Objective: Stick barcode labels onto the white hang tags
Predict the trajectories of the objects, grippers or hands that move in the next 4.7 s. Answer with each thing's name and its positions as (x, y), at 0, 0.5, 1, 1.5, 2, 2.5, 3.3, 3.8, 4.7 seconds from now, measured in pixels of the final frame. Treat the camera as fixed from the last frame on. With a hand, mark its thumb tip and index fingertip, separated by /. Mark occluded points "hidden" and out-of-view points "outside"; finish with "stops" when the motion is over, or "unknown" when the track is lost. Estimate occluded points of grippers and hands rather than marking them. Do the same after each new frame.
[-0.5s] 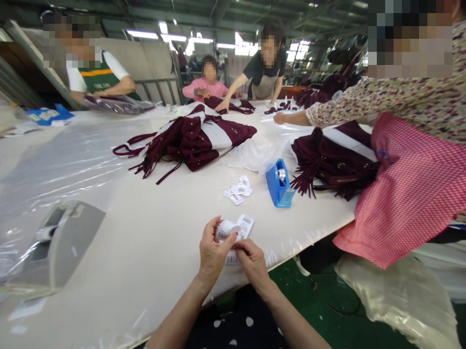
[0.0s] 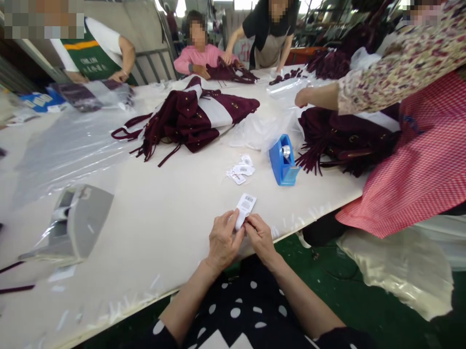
curled white barcode label strip: (239, 222) (243, 221) (242, 221) (238, 223) (235, 229) (241, 206) (245, 204) (248, 199) (255, 189)
left hand: (241, 227)/(240, 211) (244, 233)/(236, 216) (240, 232)/(241, 234) (236, 235)/(236, 241) (239, 235)/(237, 234) (241, 211)/(238, 212) (241, 213)/(234, 203) (238, 209)/(244, 200) (248, 195)/(248, 196)
right hand: (247, 223)/(240, 220) (248, 221)/(245, 214) (246, 228)/(247, 222) (248, 227)/(248, 227) (249, 219)/(250, 220) (249, 196)/(252, 190) (250, 199)/(248, 194) (251, 201)/(243, 194) (254, 196)/(249, 190)

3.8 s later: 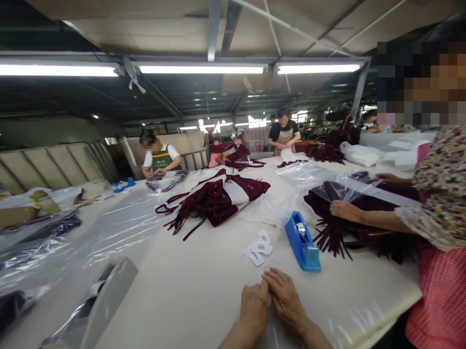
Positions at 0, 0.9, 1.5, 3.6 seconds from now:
curled white barcode label strip: (269, 287) (273, 274) (287, 269) (284, 268)
left hand: (260, 301)/(266, 287) (268, 279)/(268, 282) (279, 251)/(281, 250) (280, 208)/(279, 209)
right hand: (273, 289)/(263, 278) (274, 281)/(270, 273) (291, 266)/(286, 271) (287, 267)/(283, 273)

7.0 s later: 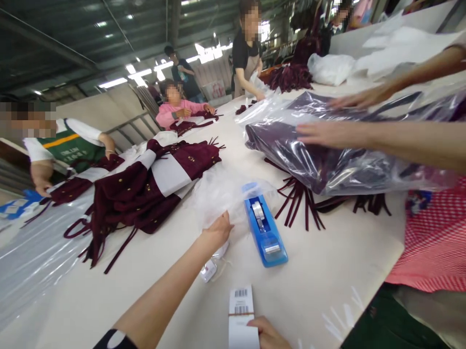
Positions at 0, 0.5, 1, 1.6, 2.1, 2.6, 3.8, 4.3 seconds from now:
left hand: (233, 224)/(228, 210) (237, 232)/(236, 229) unknown

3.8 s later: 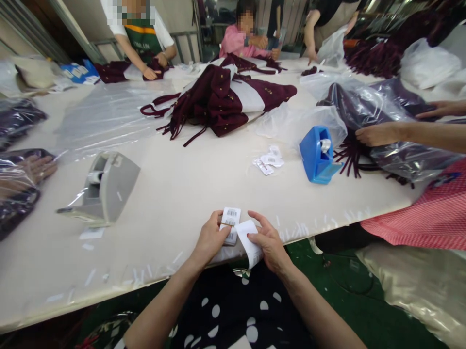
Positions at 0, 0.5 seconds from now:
left hand: (228, 227)/(228, 213) (231, 229)/(232, 227)

